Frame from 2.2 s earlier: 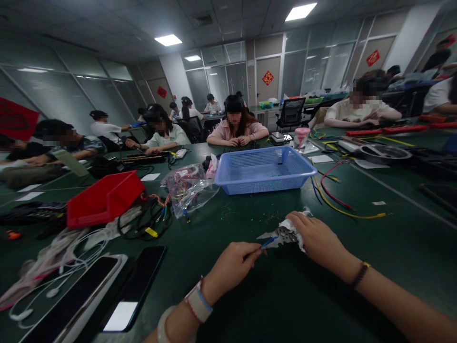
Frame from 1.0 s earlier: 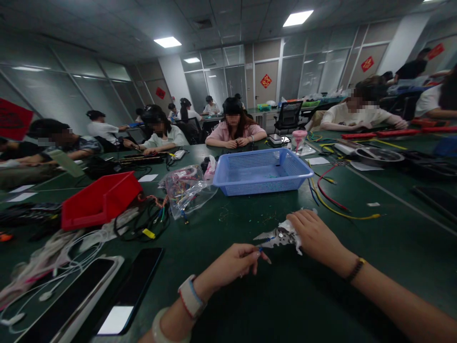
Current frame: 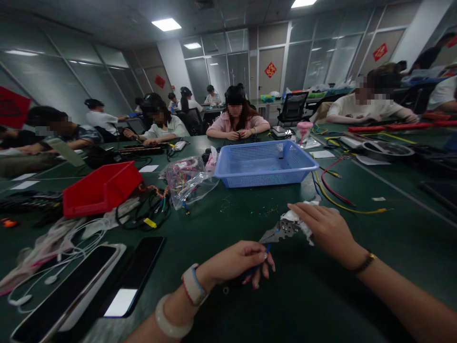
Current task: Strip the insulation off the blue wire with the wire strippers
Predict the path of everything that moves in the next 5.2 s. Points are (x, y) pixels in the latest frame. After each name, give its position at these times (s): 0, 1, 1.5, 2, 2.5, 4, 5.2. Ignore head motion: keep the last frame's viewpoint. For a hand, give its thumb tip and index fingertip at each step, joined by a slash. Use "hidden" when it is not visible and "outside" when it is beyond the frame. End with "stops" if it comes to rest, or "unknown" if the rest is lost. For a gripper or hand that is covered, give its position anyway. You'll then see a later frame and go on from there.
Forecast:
left hand: (271, 255)/(273, 269) (273, 260)/(275, 268) (273, 260)/(276, 262) (274, 261)/(277, 266) (276, 264)/(278, 268) (271, 260)/(277, 268) (269, 255)/(274, 266)
right hand: (305, 218)/(290, 207) (310, 225)/(284, 206) (302, 227)/(281, 202) (295, 223)/(283, 212) (295, 221)/(286, 216) (306, 223)/(285, 204) (302, 219)/(293, 213)

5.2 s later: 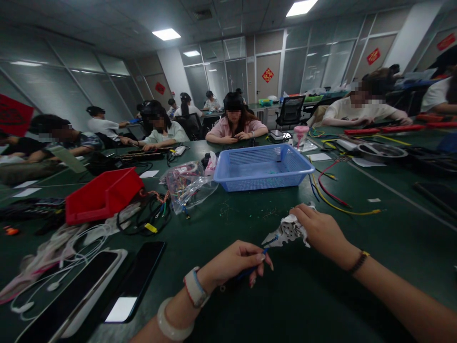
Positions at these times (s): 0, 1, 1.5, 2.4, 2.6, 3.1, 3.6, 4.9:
blue wire with bare copper end: (267, 247) (270, 250) (268, 246) (269, 251) (268, 253) (267, 249) (268, 250) (276, 257)
wire strippers with white-wrapped handles: (290, 229) (284, 229) (278, 231) (288, 227) (290, 226) (284, 223) (281, 228) (295, 243)
left hand: (267, 258)/(272, 268) (275, 269)/(274, 271) (278, 268)/(269, 267) (275, 269)/(268, 267) (276, 269)/(268, 266) (276, 266)/(267, 263) (276, 269)/(267, 268) (275, 264)/(283, 277)
right hand: (300, 221)/(291, 215) (304, 231)/(283, 208) (297, 238)/(279, 216) (299, 217)/(290, 213) (298, 214)/(290, 208) (300, 221)/(284, 207) (299, 231)/(282, 216) (292, 249)/(275, 227)

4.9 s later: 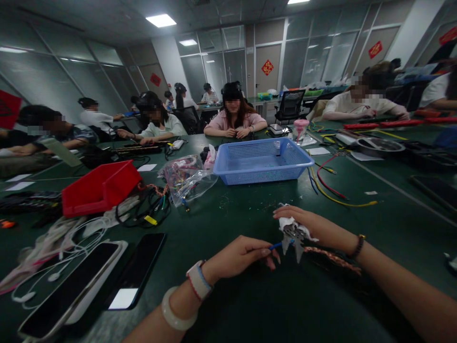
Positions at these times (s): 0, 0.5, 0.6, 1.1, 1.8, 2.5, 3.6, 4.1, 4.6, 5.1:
right hand: (291, 239)/(274, 219) (286, 241)/(274, 228) (285, 238)/(276, 230) (290, 224)/(282, 217) (287, 238)/(274, 219) (286, 239)/(276, 221) (290, 225)/(282, 220) (288, 235)/(275, 219) (286, 238)/(275, 222) (289, 229)/(279, 224)

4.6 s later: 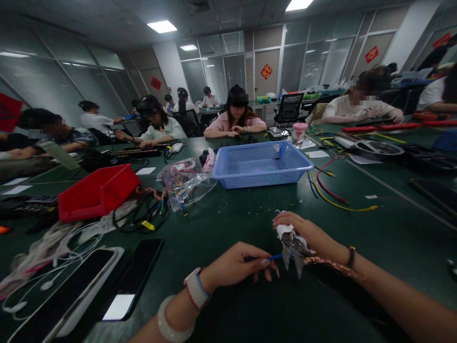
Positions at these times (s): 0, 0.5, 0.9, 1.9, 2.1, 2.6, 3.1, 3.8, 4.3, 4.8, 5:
blue wire with bare copper end: (276, 256) (278, 259) (276, 257) (275, 244) (274, 243) (261, 224) (268, 229) (267, 234) stops
wire strippers with white-wrapped handles: (291, 241) (293, 243) (291, 241) (299, 218) (311, 193) (303, 205) (288, 216) (286, 220) (288, 219) (286, 219) (291, 214)
left hand: (272, 263)/(280, 273) (274, 265)/(280, 274) (272, 263)/(279, 272) (271, 257)/(276, 264) (271, 255)/(272, 263) (259, 233)/(266, 238) (263, 240)/(271, 243) (263, 242)/(272, 245) (264, 242)/(273, 246) stops
right hand: (286, 244)/(275, 227) (289, 234)/(279, 229) (288, 239)/(276, 226) (294, 225)/(290, 204) (316, 202)/(310, 191) (311, 213)/(300, 195) (298, 223)/(286, 202) (299, 222)/(286, 205) (301, 220)/(289, 204) (296, 222)/(285, 203) (303, 219)/(291, 200)

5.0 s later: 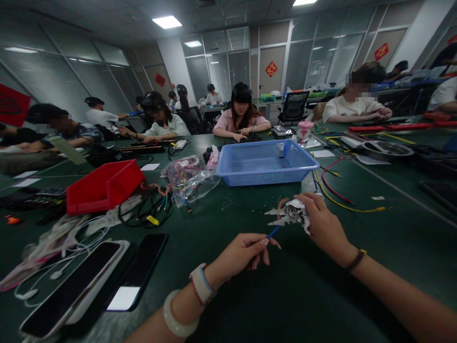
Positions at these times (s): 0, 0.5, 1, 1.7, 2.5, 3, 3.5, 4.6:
blue wire with bare copper end: (273, 232) (268, 229) (270, 235) (272, 236) (265, 223) (262, 217) (246, 212) (265, 227)
wire strippers with white-wrapped handles: (295, 213) (293, 215) (289, 219) (293, 220) (310, 143) (320, 162) (334, 187) (291, 212)
left hand: (270, 240)/(278, 246) (268, 237)/(274, 240) (272, 243)/(279, 244) (273, 244)/(280, 248) (266, 234)/(273, 236) (262, 228)/(270, 232) (248, 216)/(256, 223) (261, 231)/(269, 244)
right hand: (308, 218)/(296, 199) (303, 222)/(292, 202) (301, 224)/(289, 206) (306, 215)/(296, 208) (312, 134)/(310, 134) unknown

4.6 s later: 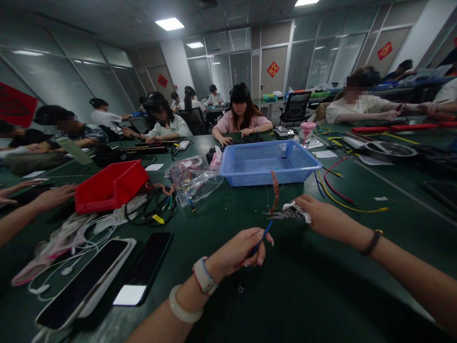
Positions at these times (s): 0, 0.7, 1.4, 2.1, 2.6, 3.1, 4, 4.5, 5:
blue wire with bare copper end: (268, 227) (271, 233) (273, 232) (267, 221) (265, 220) (267, 219) (261, 215) (260, 213) (274, 224)
wire strippers with white-wrapped handles: (293, 212) (299, 213) (304, 240) (303, 236) (297, 235) (295, 239) (296, 243) (303, 221) (295, 218)
left hand: (265, 231)/(273, 243) (269, 236)/(278, 250) (270, 244)/(276, 260) (263, 227)/(266, 239) (264, 226)/(267, 239) (263, 227)/(267, 240) (257, 219)/(258, 228) (255, 219)/(256, 231) (263, 228)/(264, 243)
right hand: (306, 216)/(294, 210) (313, 215)/(300, 209) (317, 269)/(320, 266) (301, 258)/(305, 259) (289, 250)/(296, 250) (293, 256)/(295, 265) (295, 259)/(283, 264) (308, 234)/(296, 222) (312, 225)/(292, 200)

